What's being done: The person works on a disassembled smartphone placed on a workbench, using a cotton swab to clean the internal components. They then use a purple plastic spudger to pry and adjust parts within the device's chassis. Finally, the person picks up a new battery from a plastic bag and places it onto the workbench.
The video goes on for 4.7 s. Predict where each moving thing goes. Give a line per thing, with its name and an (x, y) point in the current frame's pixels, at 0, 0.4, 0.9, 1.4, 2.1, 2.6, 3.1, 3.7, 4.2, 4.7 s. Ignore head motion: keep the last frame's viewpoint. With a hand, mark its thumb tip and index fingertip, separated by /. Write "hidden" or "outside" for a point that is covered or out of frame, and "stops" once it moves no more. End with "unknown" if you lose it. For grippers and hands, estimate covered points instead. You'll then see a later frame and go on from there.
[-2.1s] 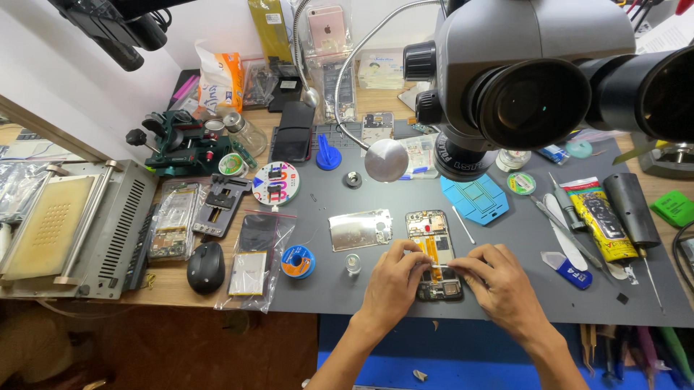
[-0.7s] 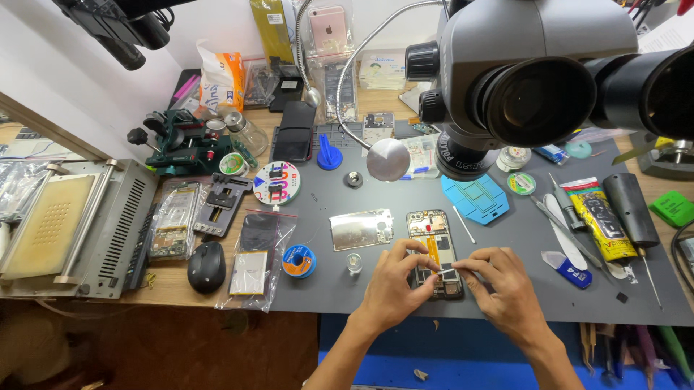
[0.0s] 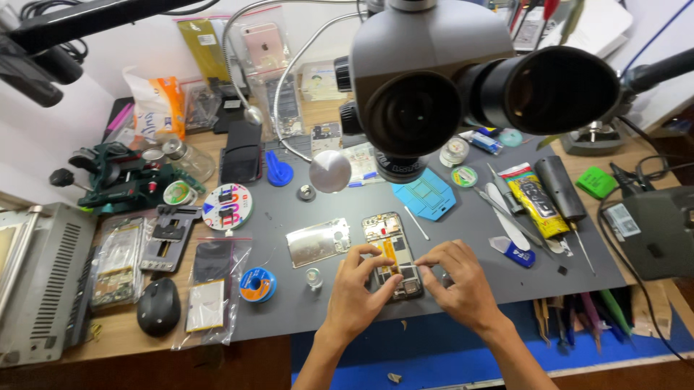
white cotton swab: (410, 265) (410, 276) (409, 279) (444, 240) stops
small clear dropper bottle: (313, 278) (313, 278) (313, 278) (313, 278) (315, 277) (421, 250) (419, 259) stops
left hand: (398, 278)/(393, 265) (398, 283)/(397, 280) (395, 281)/(394, 278) (400, 283)/(395, 275) (389, 278)/(387, 247) (395, 277)/(391, 274) stops
right hand: (423, 267)/(420, 265) (423, 275)/(421, 273) (421, 278)/(418, 275) (451, 249)/(450, 230) (317, 289)/(319, 265) (421, 263)/(412, 235) (425, 269)/(413, 251) stops

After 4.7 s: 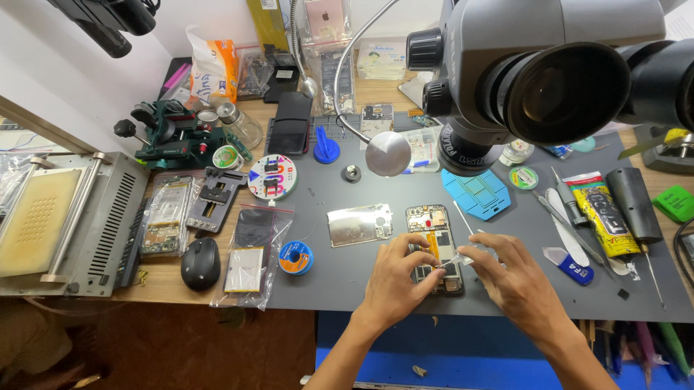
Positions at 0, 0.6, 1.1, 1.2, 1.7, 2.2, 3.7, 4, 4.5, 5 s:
white cotton swab: (500, 240) (500, 240) (500, 240) (500, 240) (498, 238) (464, 263) (449, 263) (448, 265) (474, 250) (477, 252)
small clear dropper bottle: (465, 259) (465, 259) (535, 235) (535, 233) (528, 232) stops
right hand: (474, 267)/(463, 249) (475, 270)/(462, 249) (524, 245)/(539, 224) (523, 242)/(536, 223) (515, 249)/(514, 244) (483, 276)/(482, 263) (469, 273)/(462, 261) (467, 270)/(461, 261) (489, 260)/(491, 253) (498, 261)/(498, 258)

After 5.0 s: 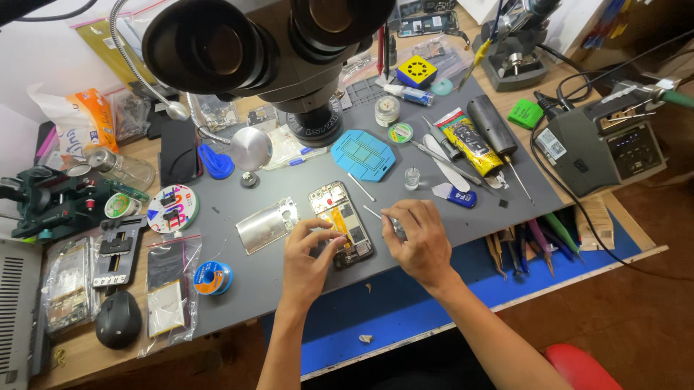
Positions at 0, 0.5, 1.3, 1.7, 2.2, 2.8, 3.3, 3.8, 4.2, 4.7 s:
purple toothbrush: hidden hidden (529, 245) (540, 290) (402, 239) (391, 267) (389, 270) (390, 269) (387, 271) (393, 267)
right hand: (385, 214)/(384, 212) (435, 231)/(431, 226) (535, 255)/(531, 241) (561, 304)/(551, 300) (417, 247)/(411, 246) (401, 284)/(395, 270) (401, 291)/(397, 274) (401, 288)/(397, 276) (399, 290)/(395, 278) (403, 286)/(400, 276)

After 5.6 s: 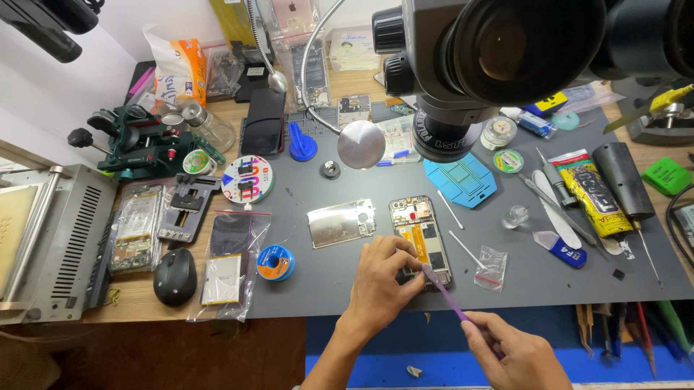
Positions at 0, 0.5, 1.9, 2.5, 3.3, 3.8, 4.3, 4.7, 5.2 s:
small clear dropper bottle: (516, 217) (516, 217) (458, 257) (456, 258) (454, 259) (455, 259) (454, 259) (460, 249) (507, 226)
purple toothbrush: (457, 309) (547, 253) (466, 258) (463, 258) (460, 260) (461, 260) (461, 260) (471, 253) (512, 234)
right hand: (469, 332)/(463, 320) (554, 271)/(551, 258) (470, 267)/(455, 243) (471, 262)/(456, 243) (472, 263)/(456, 244) (473, 262)/(456, 244) (472, 261)/(456, 245) (482, 260)/(466, 233) (505, 243)/(515, 220)

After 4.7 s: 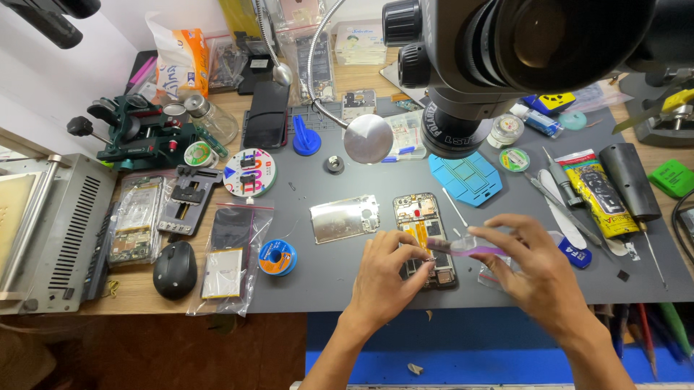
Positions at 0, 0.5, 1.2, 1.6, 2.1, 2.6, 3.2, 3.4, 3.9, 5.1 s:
small clear dropper bottle: (466, 247) (513, 224) stops
purple toothbrush: (477, 251) (518, 233) (483, 282) (477, 288) (482, 283) (478, 286) (492, 257) (486, 260) stops
right hand: (487, 259)/(473, 230) (511, 241)/(521, 219) (492, 300)/(482, 276) (489, 308)/(481, 288) (494, 306)/(485, 284) (491, 305)/(482, 286) (509, 268)/(495, 254) (497, 271)/(490, 259) stops

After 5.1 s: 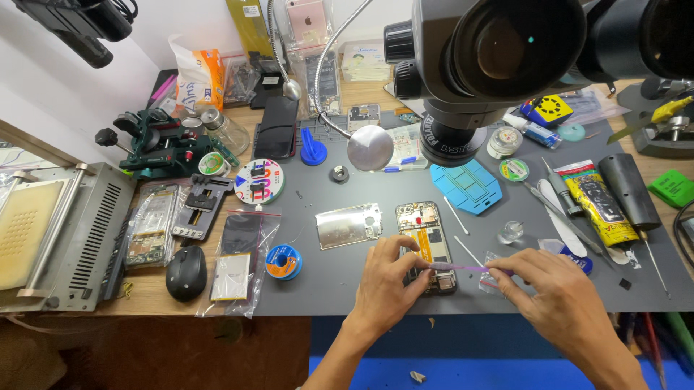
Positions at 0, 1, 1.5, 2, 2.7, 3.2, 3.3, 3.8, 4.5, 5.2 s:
white cotton swab: (468, 252) (468, 252) (468, 252) (457, 261) (538, 247) hidden hidden hidden hidden hidden
purple toothbrush: (485, 270) (556, 219) (555, 231) stops
left hand: (428, 270)/(425, 268) (427, 267)/(424, 266) (416, 265)/(424, 259) (406, 262)/(405, 243) (415, 268)/(423, 257) (388, 260)/(395, 247) (364, 255)/(373, 242) (366, 267)/(373, 257) stops
right hand: (496, 279)/(493, 268) (567, 232)/(568, 223) (522, 259)/(520, 246) (465, 271)/(468, 265) (550, 265)/(552, 251) (470, 282)/(474, 277) (470, 293)/(477, 292) (482, 312)/(492, 302) (456, 282)/(446, 268) (452, 282)/(434, 279)

